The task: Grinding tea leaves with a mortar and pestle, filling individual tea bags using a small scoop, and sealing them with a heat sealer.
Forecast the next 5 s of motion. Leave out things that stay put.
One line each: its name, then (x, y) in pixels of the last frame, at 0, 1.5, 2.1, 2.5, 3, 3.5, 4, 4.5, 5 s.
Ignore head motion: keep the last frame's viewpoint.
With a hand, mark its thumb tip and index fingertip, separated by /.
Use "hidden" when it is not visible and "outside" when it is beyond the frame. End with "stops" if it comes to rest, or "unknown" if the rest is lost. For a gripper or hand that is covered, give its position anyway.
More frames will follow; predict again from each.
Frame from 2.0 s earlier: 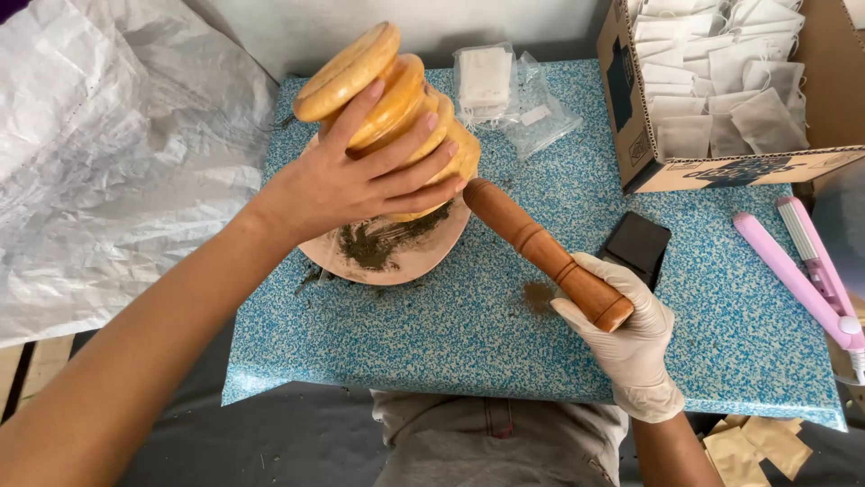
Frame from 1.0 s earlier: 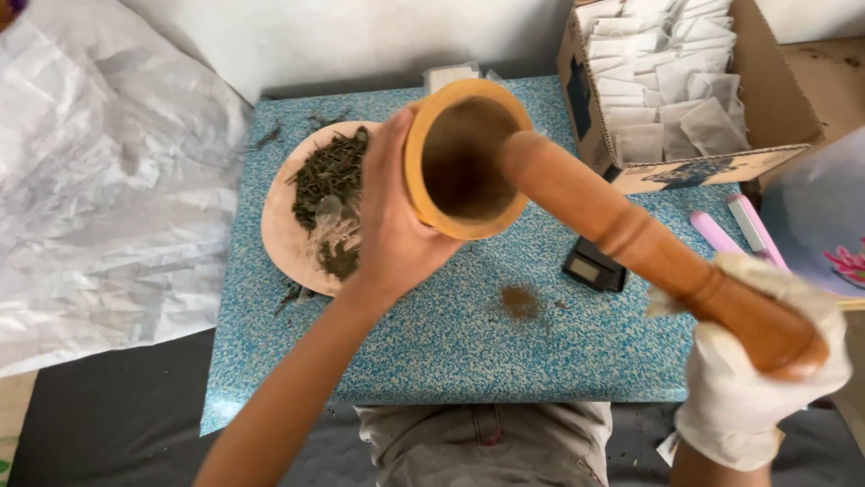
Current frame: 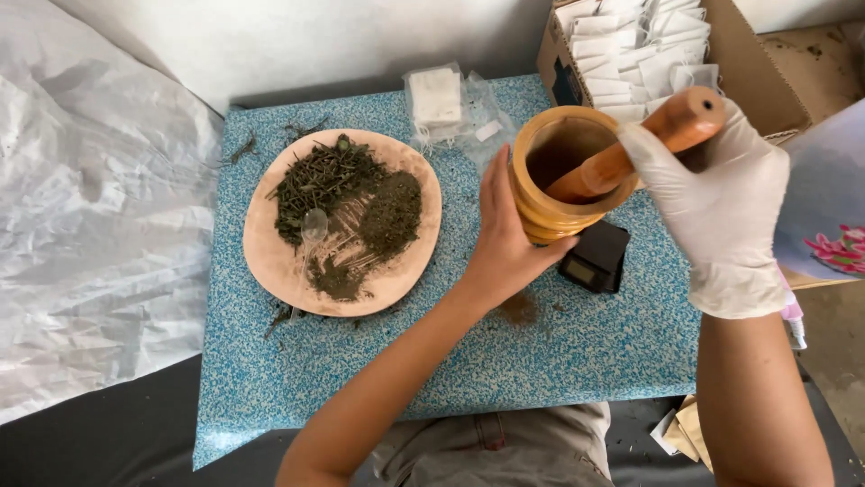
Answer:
white drawstring tea bag: hidden hidden (454, 137) (458, 156) (441, 187) (392, 224) (399, 242) (398, 242) (350, 237)
plastic pack of empty tea bags: (435, 101) (448, 119) (449, 122) (436, 118) stops
left hand: (579, 237)/(511, 149) (452, 129)/(456, 128) (442, 132)/(446, 130) (437, 127)/(444, 121) (456, 213)/(463, 178) (423, 226)/(415, 213) (424, 228)/(431, 217) (423, 226)/(423, 216) (371, 224)/(363, 226)
right hand: (630, 126)/(657, 130) (459, 150)/(460, 138) (469, 158)/(465, 174) (483, 173)/(481, 164) (485, 180)/(476, 157) (419, 238)/(411, 209) (406, 236)/(402, 229) (411, 256)/(394, 250) (357, 252)/(343, 227)

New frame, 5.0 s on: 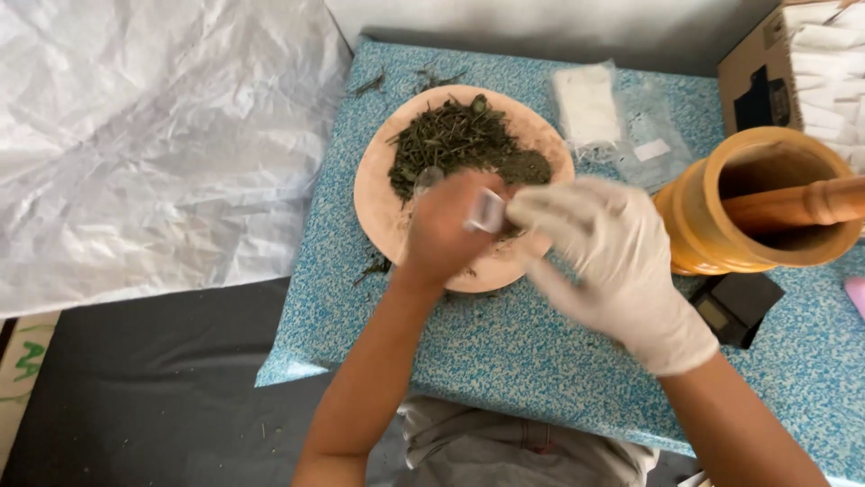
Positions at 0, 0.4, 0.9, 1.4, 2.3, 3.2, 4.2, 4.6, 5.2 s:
white drawstring tea bag: (485, 211) (318, 171) (363, 120) (404, 151) (445, 157) (475, 168) (456, 149) (464, 163) (492, 177)
clear plastic scoop: (427, 183) (428, 180) (486, 172) (553, 163) (534, 175) (545, 168) (573, 198) (546, 195) (546, 178)
left hand: (513, 203)/(503, 202) (353, 128)/(337, 148) (409, 94)/(393, 100) (439, 120)/(425, 133) (471, 149)/(458, 153) (488, 180)/(473, 170) (499, 146)/(484, 132) (508, 164)/(497, 149) (502, 181)/(504, 153)
right hand: (510, 233)/(513, 203) (402, 230)/(422, 238) (553, 132)/(574, 125) (557, 183)/(561, 173) (562, 178)/(568, 170) (578, 170)/(588, 163) (578, 182)/(571, 186) (592, 177)/(580, 183) (597, 166)/(592, 177)

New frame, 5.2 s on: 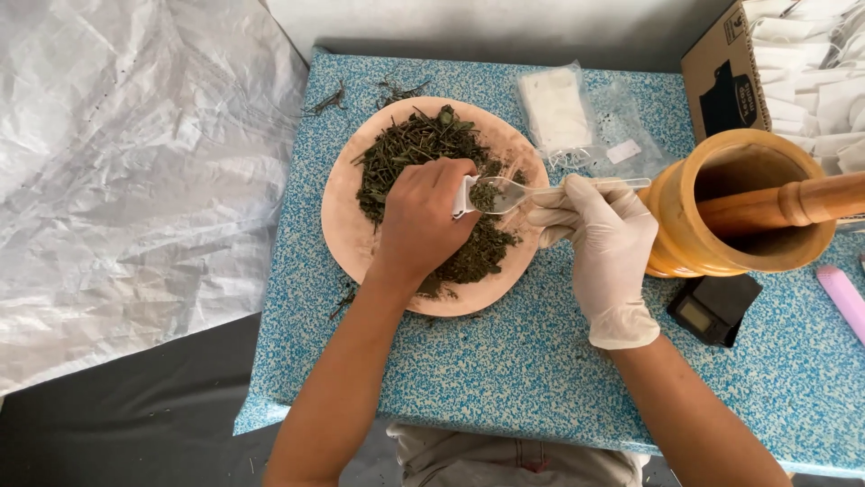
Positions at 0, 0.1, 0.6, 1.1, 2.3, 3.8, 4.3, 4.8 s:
white drawstring tea bag: (465, 196) (468, 199) (465, 204) (435, 177) (442, 181) (407, 184) (403, 208) (425, 209)
clear plastic scoop: (520, 193) (521, 193) (512, 174) (501, 148) (516, 200) (505, 182) (479, 201) (479, 201)
left hand: (475, 198)/(475, 172) (480, 199)/(480, 175) (489, 193)/(483, 182) (478, 183)/(473, 170) (467, 168)/(458, 170) (427, 153)/(424, 148) (406, 183)/(429, 151) (438, 183)/(441, 150)
right hand: (571, 181)/(567, 192) (566, 182)/(564, 195) (484, 175)/(497, 178) (528, 109)/(534, 115) (578, 166)/(569, 177) (521, 215)/(527, 190) (629, 347)/(639, 311) (700, 357)/(731, 333)

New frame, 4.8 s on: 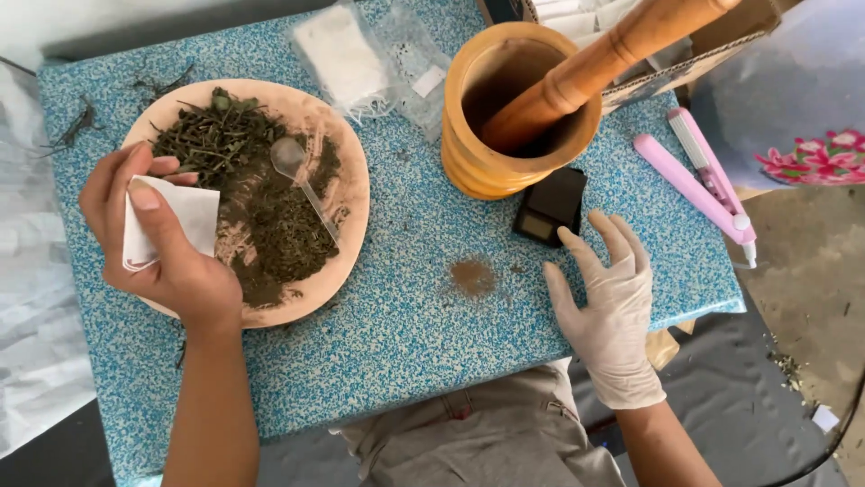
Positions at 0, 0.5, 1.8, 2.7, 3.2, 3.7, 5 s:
white drawstring tea bag: (173, 223) (171, 224) (503, 336) (671, 168) (607, 175) (583, 177) (583, 177)
left hand: (142, 194)/(151, 150) (139, 196)/(154, 158) (534, 347)/(542, 267) (515, 253)/(523, 226) (524, 269)/(503, 206) (514, 257)/(499, 205) (501, 247)/(490, 196)
right hand: (551, 261)/(565, 230) (529, 251)/(589, 165) (519, 344)/(510, 325) (676, 167)/(687, 183) (621, 169)/(622, 173) (663, 148)/(678, 128) (588, 170)/(604, 142)

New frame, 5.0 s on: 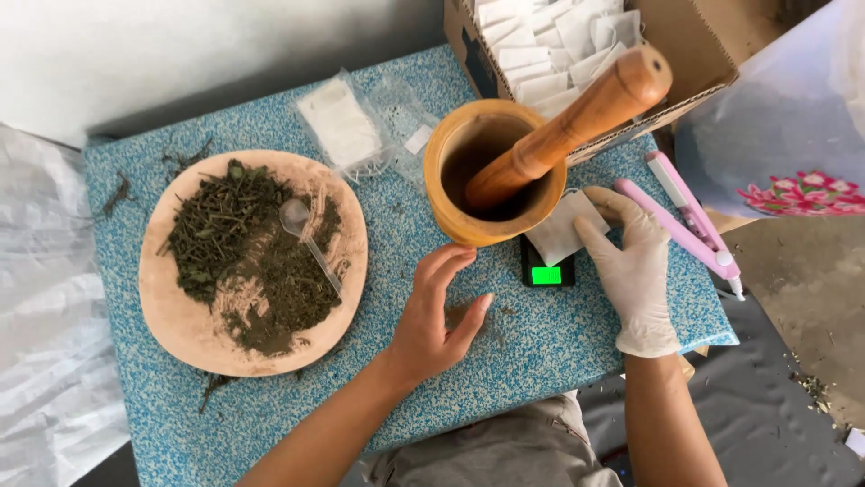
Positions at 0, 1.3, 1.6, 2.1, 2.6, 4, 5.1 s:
white drawstring tea bag: hidden hidden hidden hidden hidden (332, 174) (316, 271)
plastic pack of empty tea bags: (339, 124) (339, 124) (339, 124) (339, 124) (324, 112) (336, 128) (336, 128)
left hand: (489, 298)/(475, 254) (476, 284)/(468, 252) (472, 297)/(467, 266) (279, 248)/(259, 234) (268, 251)/(250, 240) (188, 248)/(178, 225) (329, 258)/(325, 255)
right hand: (571, 218)/(585, 192) (501, 138)/(493, 52) (578, 110)/outside (371, 265)/(354, 220) (384, 194)/(348, 154) (387, 147)/(385, 167) (336, 260)/(319, 262)

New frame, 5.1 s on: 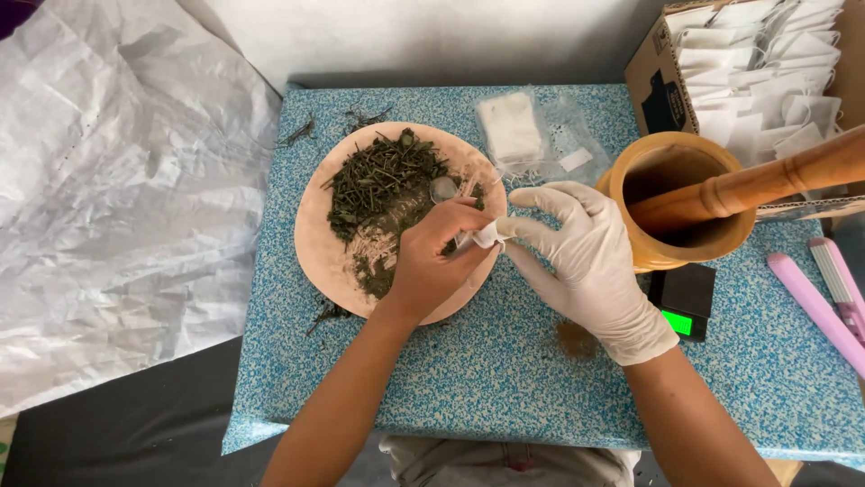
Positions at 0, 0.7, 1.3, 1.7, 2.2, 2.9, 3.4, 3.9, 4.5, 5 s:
white drawstring tea bag: (487, 235) (477, 246) (375, 202) (355, 202) (283, 229) (332, 218) (365, 219) (382, 221) (417, 228) hidden
clear plastic scoop: (443, 191) (443, 191) (444, 209) (439, 203) (494, 184) (454, 230) (463, 214) (464, 215) (428, 228) hidden
left hand: (500, 228)/(501, 223) (482, 242)/(500, 217) (404, 177)/(382, 173) (387, 175)/(362, 179) (327, 207)/(317, 209) (371, 206)/(355, 203) (396, 211)/(382, 205) (408, 214)/(394, 212) (424, 231)/(423, 210) (439, 229)/(428, 195)
right hand: (505, 232)/(497, 227) (493, 256)/(489, 256) (457, 241)/(477, 244) (450, 226)/(472, 226) (503, 217)/(500, 194) (467, 232)/(462, 222) (484, 219)/(482, 204) (488, 221)/(486, 210) (441, 215)/(463, 229) (423, 179)/(432, 209)

